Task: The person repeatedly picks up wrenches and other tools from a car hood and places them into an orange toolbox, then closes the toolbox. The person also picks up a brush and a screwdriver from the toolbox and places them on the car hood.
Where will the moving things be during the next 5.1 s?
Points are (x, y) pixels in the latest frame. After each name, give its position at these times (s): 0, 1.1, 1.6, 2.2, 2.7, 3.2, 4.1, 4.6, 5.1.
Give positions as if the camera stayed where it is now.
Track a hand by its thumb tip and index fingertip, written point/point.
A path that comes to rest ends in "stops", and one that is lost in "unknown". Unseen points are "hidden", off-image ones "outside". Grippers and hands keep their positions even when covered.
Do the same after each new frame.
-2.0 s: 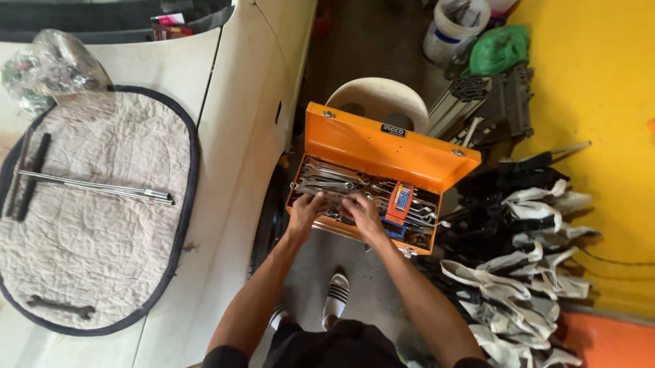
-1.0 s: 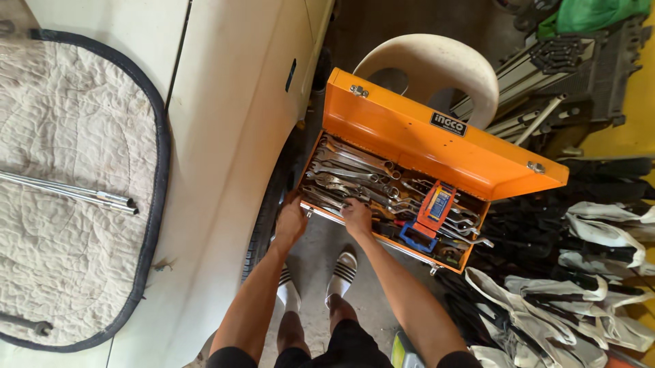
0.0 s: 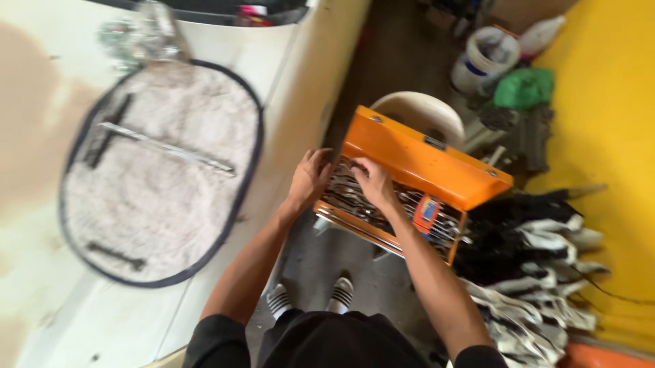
dark open-end wrench: (116, 257) (142, 258) (152, 243) (296, 194) (373, 222) (357, 219) hidden hidden hidden
wrench set in orange holder: (426, 214) (426, 214) (426, 214) (426, 214) (426, 214) (426, 214) (441, 213) (439, 217) (404, 196)
left hand: (328, 164)/(329, 152) (135, 253)/(108, 253) (146, 247)/(116, 235) (285, 190)/(277, 175) (360, 219)/(357, 216) (344, 210)/(342, 205) (404, 217)/(399, 209) (414, 222)/(416, 212) (381, 202)/(382, 189)
right hand: (352, 169)/(353, 159) (177, 240)/(173, 233) (192, 232)/(188, 225) (309, 211)/(306, 204) (395, 226)/(393, 222) (374, 216)/(371, 214) (445, 221)/(451, 204) (456, 237)/(459, 214) (421, 214)/(425, 192)

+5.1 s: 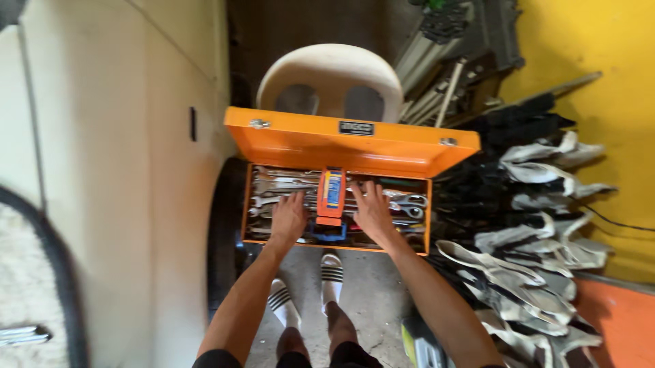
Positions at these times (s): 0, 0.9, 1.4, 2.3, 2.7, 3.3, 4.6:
wrench set in orange holder: (331, 195) (297, 195) (296, 186) stops
T-handle socket wrenches: (20, 335) (20, 335) (20, 335) outside outside outside (359, 271)
left hand: (304, 211)/(302, 193) (271, 211)/(263, 191) (211, 207)/(201, 190) outside outside outside (329, 293)/(334, 276)
right hand: (357, 214)/(353, 185) (313, 213)/(308, 181) (234, 214)/(227, 189) (5, 341)/outside (8, 361)/outside outside (428, 274)/(413, 279)

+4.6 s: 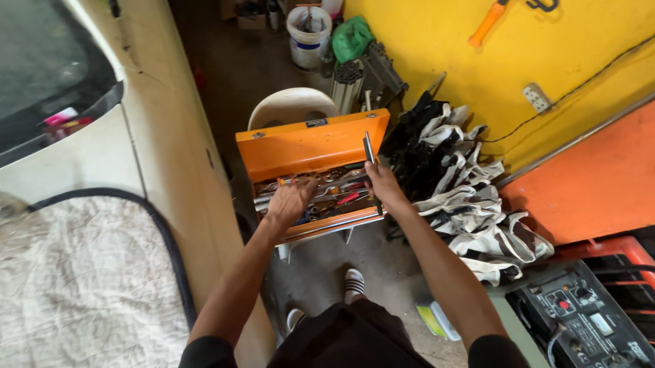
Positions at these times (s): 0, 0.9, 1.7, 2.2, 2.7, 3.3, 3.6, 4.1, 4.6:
T-handle socket wrenches: (333, 185) (346, 181) (347, 181) (348, 180) (350, 181) (350, 183) (350, 184) (347, 184) (336, 186)
left hand: (314, 190)/(314, 181) (318, 195)/(317, 192) (318, 191)/(320, 189) (320, 193)/(320, 192) (321, 195)/(321, 195) (322, 196)/(322, 192) (322, 196)/(322, 192) (321, 198)/(322, 194) (319, 161)/(316, 158)
right hand: (367, 161)/(364, 173) (377, 163)/(375, 170) (379, 175)/(379, 170) (380, 172)/(380, 169) (381, 174)/(383, 173) (381, 175)/(385, 176) (381, 179)/(384, 179) (379, 178)/(381, 173) (360, 145)/(359, 138)

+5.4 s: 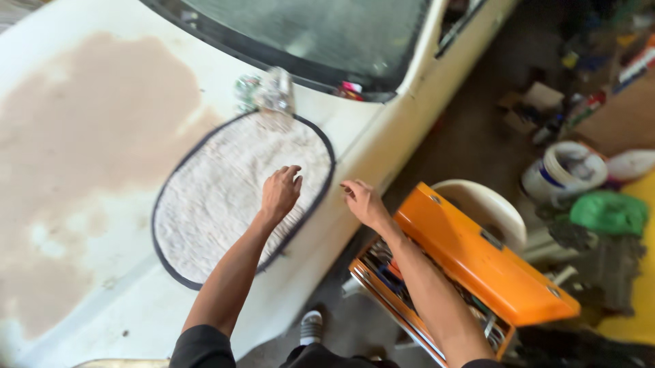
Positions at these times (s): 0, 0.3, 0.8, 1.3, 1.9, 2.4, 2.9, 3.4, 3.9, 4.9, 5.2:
plastic bag of green parts: (247, 93) (247, 93) (249, 96) (260, 90) (389, 153) (450, 259) (451, 281) (446, 281) (446, 282) stops
larger clear plastic bag of parts: (276, 92) (276, 92) (279, 98) (313, 93) (414, 154) (469, 279) (478, 295) (468, 300) (471, 308) (472, 313) (474, 314)
left hand: (300, 179)/(299, 171) (256, 148)/(249, 130) (255, 120)/(245, 93) (251, 99)/(248, 98) (385, 134)/(397, 138) (466, 263)/(462, 255) (454, 303)/(459, 285) (461, 307)/(467, 288) (450, 315)/(468, 293) (446, 318)/(466, 295) (442, 312)/(466, 296)
right hand: (345, 193)/(343, 182) (297, 172)/(296, 153) (273, 134)/(270, 120) (298, 112)/(315, 99) (415, 168)/(427, 151) (484, 288)/(489, 281) (473, 315)/(490, 297) (467, 312)/(482, 297) (493, 331)/(511, 322) (501, 343)/(509, 329) (500, 345)/(510, 331)

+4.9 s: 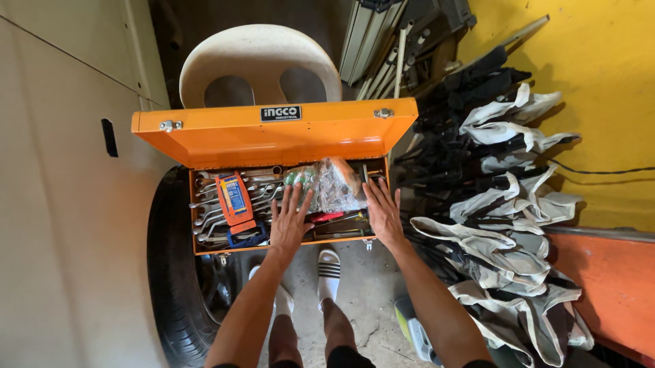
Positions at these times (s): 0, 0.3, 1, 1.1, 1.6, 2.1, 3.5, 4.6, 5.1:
small yellowish plastic packet: outside outside outside outside outside outside (285, 203) (252, 206) (252, 206)
orange toolbox with hinged lid: (278, 133) (278, 133) (278, 133) (278, 133) (278, 133) (278, 133) (278, 133) (268, 134) (268, 144)
left hand: (312, 225)/(310, 189) (305, 223)/(309, 191) (292, 221)/(287, 197) (281, 218)/(274, 196) outside outside (236, 202)/(236, 191) (145, 139)/(125, 118) (139, 150)/(123, 136)
right hand: (369, 201)/(366, 183) (370, 203)/(368, 183) (380, 208)/(374, 190) (359, 207)/(353, 194) (18, 284)/outside outside (283, 206)/(290, 194) (328, 133)/(328, 118) (374, 137)/(383, 128)

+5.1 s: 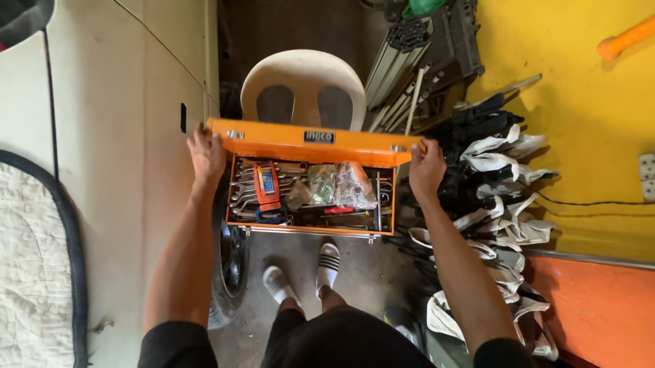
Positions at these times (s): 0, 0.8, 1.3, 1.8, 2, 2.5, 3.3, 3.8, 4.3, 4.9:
orange toolbox with hinged lid: (315, 143) (322, 178) (321, 181) (327, 180) (326, 179) (329, 177) (330, 162) stops
orange toolbox drawer: hidden (321, 220) (321, 220) (321, 220) (321, 220) (321, 220) (324, 218) (322, 230) (321, 228) (322, 234)
left hand: (215, 134)/(203, 122) (232, 203)/(233, 208) (239, 212)/(230, 208) (242, 202)/(238, 214) (242, 203)/(236, 209) (253, 220)/(254, 216) (306, 227)/(306, 227) (301, 253)/(303, 253) (295, 262)/(286, 253) (299, 274)/(290, 255)
right hand: (415, 145)/(423, 138) (406, 215)/(413, 208) (407, 211)/(412, 214) (412, 212)/(415, 209) (412, 211)/(416, 208) (416, 210)/(422, 209) (418, 201)/(418, 206) (394, 244)/(397, 240) (377, 264)/(377, 254) (356, 264)/(359, 253)

